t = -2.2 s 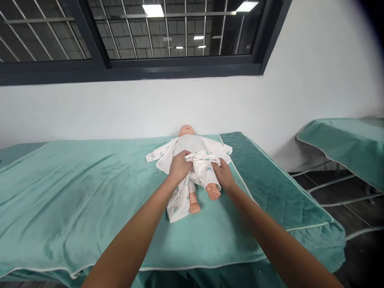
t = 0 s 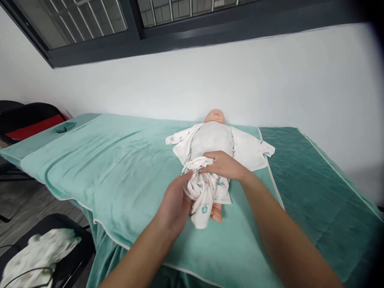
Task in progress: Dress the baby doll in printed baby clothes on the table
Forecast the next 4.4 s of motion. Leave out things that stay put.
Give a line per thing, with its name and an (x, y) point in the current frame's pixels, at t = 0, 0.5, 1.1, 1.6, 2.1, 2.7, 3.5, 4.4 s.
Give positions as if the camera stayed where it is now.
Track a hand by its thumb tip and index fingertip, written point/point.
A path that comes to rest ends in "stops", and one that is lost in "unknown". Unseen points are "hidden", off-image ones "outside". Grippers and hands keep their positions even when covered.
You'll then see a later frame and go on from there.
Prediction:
white printed baby pants: (205, 188) (208, 202) (202, 208) (201, 202) (203, 198) (197, 186) (202, 178) (202, 184)
left hand: (194, 171)/(202, 170) (194, 193)/(199, 188) (188, 214)/(187, 210) (182, 206)/(183, 205) (189, 199)/(194, 200) (185, 168)/(186, 168) (187, 158)/(188, 155) (189, 178)/(187, 179)
right hand: (199, 170)/(201, 167) (200, 182)/(201, 174) (207, 188)/(206, 184) (205, 186)/(207, 182) (206, 180)/(206, 176) (208, 170)/(208, 165) (209, 157)/(207, 152) (204, 173)/(203, 167)

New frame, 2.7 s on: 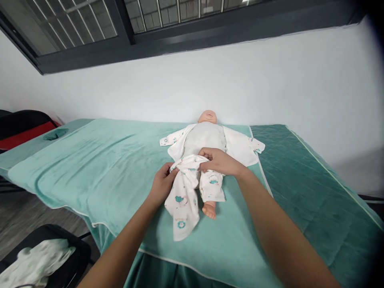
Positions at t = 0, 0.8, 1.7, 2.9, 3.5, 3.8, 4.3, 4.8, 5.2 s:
white printed baby pants: (191, 186) (195, 178) (195, 183) (200, 174) (198, 171) (197, 165) (193, 165) (194, 169) (195, 169)
left hand: (179, 168)/(180, 168) (181, 158)/(181, 156) (183, 178)/(181, 179) (195, 153)/(195, 154) (197, 137)/(193, 141) (190, 130)/(188, 134) (188, 135)/(188, 139) (190, 135)/(189, 139) (185, 136)/(183, 140)
right hand: (200, 169)/(201, 164) (202, 156)/(199, 152) (197, 172)/(196, 166) (207, 147)/(205, 148) (203, 153)/(213, 158) (220, 138)/(227, 150) (212, 129)/(217, 139) (203, 134)/(207, 142) (210, 134)/(212, 140)

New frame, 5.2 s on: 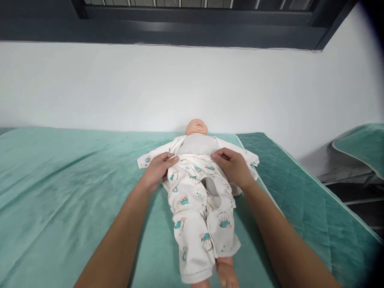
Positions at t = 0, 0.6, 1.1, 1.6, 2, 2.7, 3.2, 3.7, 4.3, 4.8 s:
white printed baby pants: (201, 206) (200, 206) (200, 207) (202, 206) (203, 205) (203, 200) (206, 201) (205, 201) (208, 201) (204, 200)
left hand: (181, 158)/(177, 163) (180, 165)/(178, 168) (177, 175)/(177, 172) (176, 182)/(179, 172) (178, 178)/(178, 173) (182, 165)/(180, 162) (186, 164)/(190, 160) (187, 171)/(190, 163) (191, 169)/(192, 164) (188, 166)/(190, 161)
right hand: (213, 155)/(215, 161) (224, 164)/(222, 160) (224, 178)/(223, 175) (221, 177)/(225, 173) (219, 173)/(222, 171) (220, 168)/(219, 163) (221, 170)/(218, 160) (221, 170)/(216, 162) (221, 168)/(222, 163) (219, 167)/(219, 161)

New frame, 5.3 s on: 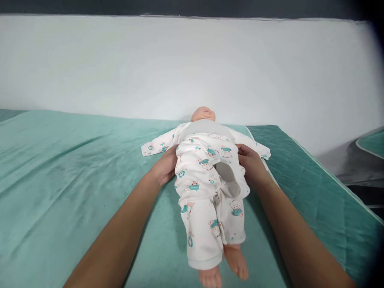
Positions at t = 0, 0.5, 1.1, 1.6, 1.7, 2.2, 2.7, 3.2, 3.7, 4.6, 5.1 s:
left hand: (193, 153)/(194, 143) (191, 152)/(193, 146) (186, 141)/(188, 139) (204, 137)/(202, 140) (210, 142)/(202, 142) (206, 133)/(194, 138) (200, 130)/(191, 136) (203, 133)/(205, 132) (217, 133)/(210, 135) (214, 125)/(208, 124) (222, 126)/(215, 128)
right hand: (228, 154)/(231, 150) (230, 155)/(230, 151) (233, 146)/(235, 146) (227, 148)/(228, 144) (225, 147)/(227, 143) (227, 144)/(225, 142) (227, 146)/(228, 149) (227, 150)/(227, 149) (228, 149)/(231, 150) (228, 144)/(227, 139) (228, 144)/(228, 136)

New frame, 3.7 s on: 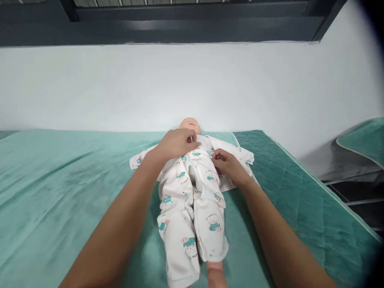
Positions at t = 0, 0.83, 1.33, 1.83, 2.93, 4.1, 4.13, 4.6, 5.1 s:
left hand: (198, 146)/(193, 147) (196, 137)/(192, 136) (201, 139)/(197, 140) (198, 140)/(194, 140) (185, 138)/(182, 138) (163, 157)/(158, 163) (162, 157)/(157, 162) (148, 161)/(147, 154) (166, 167)/(171, 163)
right hand: (210, 159)/(214, 160) (210, 154)/(210, 149) (209, 155)/(209, 147) unknown

